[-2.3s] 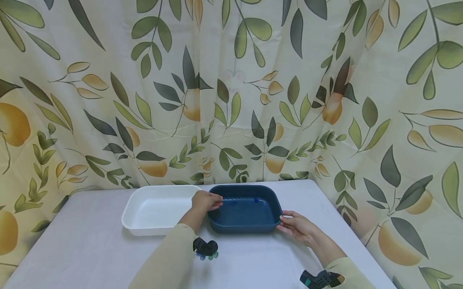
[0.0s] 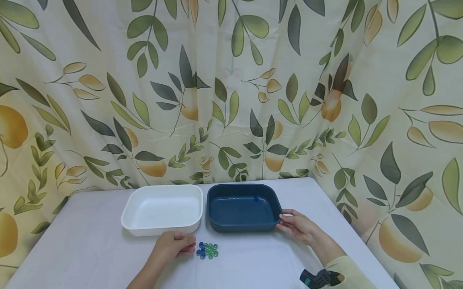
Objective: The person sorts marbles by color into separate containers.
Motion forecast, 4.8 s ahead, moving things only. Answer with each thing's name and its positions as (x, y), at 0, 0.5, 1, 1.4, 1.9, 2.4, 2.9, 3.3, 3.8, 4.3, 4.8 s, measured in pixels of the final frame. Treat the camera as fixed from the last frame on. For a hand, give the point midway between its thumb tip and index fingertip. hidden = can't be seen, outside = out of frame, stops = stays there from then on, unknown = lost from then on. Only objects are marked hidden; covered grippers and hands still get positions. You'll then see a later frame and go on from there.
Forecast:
blue glass marble: (198, 252) (198, 252) (198, 252) (198, 252) (199, 252) (198, 250) (194, 247) (196, 243) (201, 233) (207, 215) hidden
left hand: (203, 239) (204, 251) (205, 252) (206, 252) (206, 252) (205, 251) (202, 248) (205, 245) (210, 235) (217, 217) (219, 203)

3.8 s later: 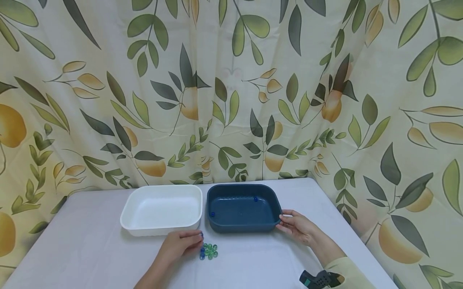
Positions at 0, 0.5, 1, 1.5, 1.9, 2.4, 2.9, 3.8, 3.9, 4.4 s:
blue glass marble: (201, 234) (207, 216) hidden hidden hidden hidden (243, 216) stops
left hand: (210, 235) (216, 217) (219, 203) (220, 201) (220, 201) (221, 201) (221, 200) (210, 217) (208, 221) (204, 236)

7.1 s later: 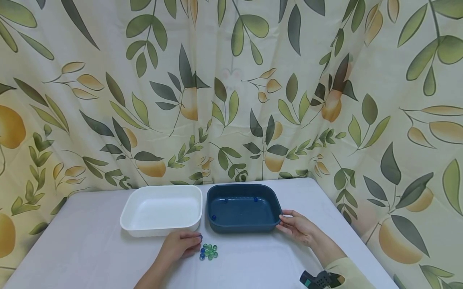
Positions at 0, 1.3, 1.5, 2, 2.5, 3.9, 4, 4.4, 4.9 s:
blue glass marble: (200, 236) hidden hidden hidden hidden hidden hidden (268, 216) (268, 216)
left hand: (209, 237) (226, 205) (227, 202) (224, 198) (221, 197) stops

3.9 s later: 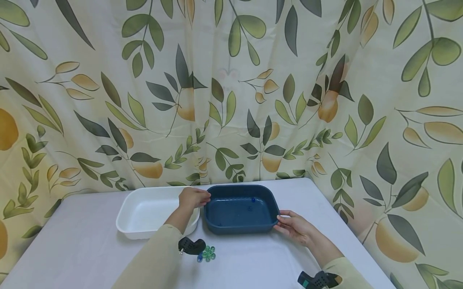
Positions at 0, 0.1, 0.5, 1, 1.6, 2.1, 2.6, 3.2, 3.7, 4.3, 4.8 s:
left hand: (217, 195) (217, 195) (217, 195) (216, 195) (210, 203) (205, 221) (200, 242) (204, 256) (208, 257) stops

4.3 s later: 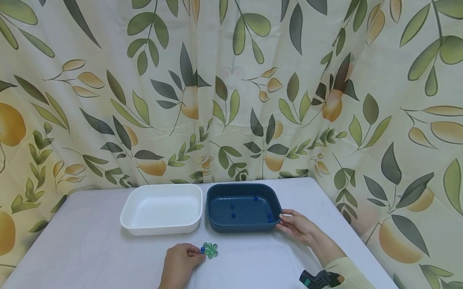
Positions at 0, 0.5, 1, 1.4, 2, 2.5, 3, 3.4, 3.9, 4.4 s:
blue glass marble: (202, 255) (201, 254) (200, 252) (200, 247) (206, 230) (213, 212) (221, 211) (229, 210) (242, 208) (242, 208)
left hand: (211, 255) (211, 254) (208, 253) (208, 248) (215, 231) (221, 214) (224, 204) stops

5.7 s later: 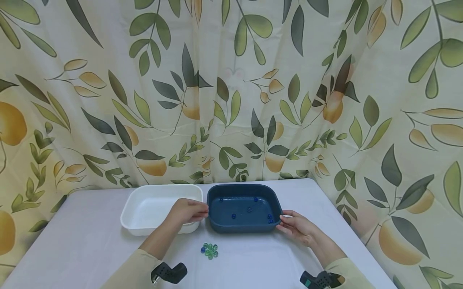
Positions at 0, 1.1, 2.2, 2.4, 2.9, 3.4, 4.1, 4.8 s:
left hand: (215, 207) (202, 230) (210, 246) (211, 248) (211, 249) (211, 250) (209, 247) (208, 245)

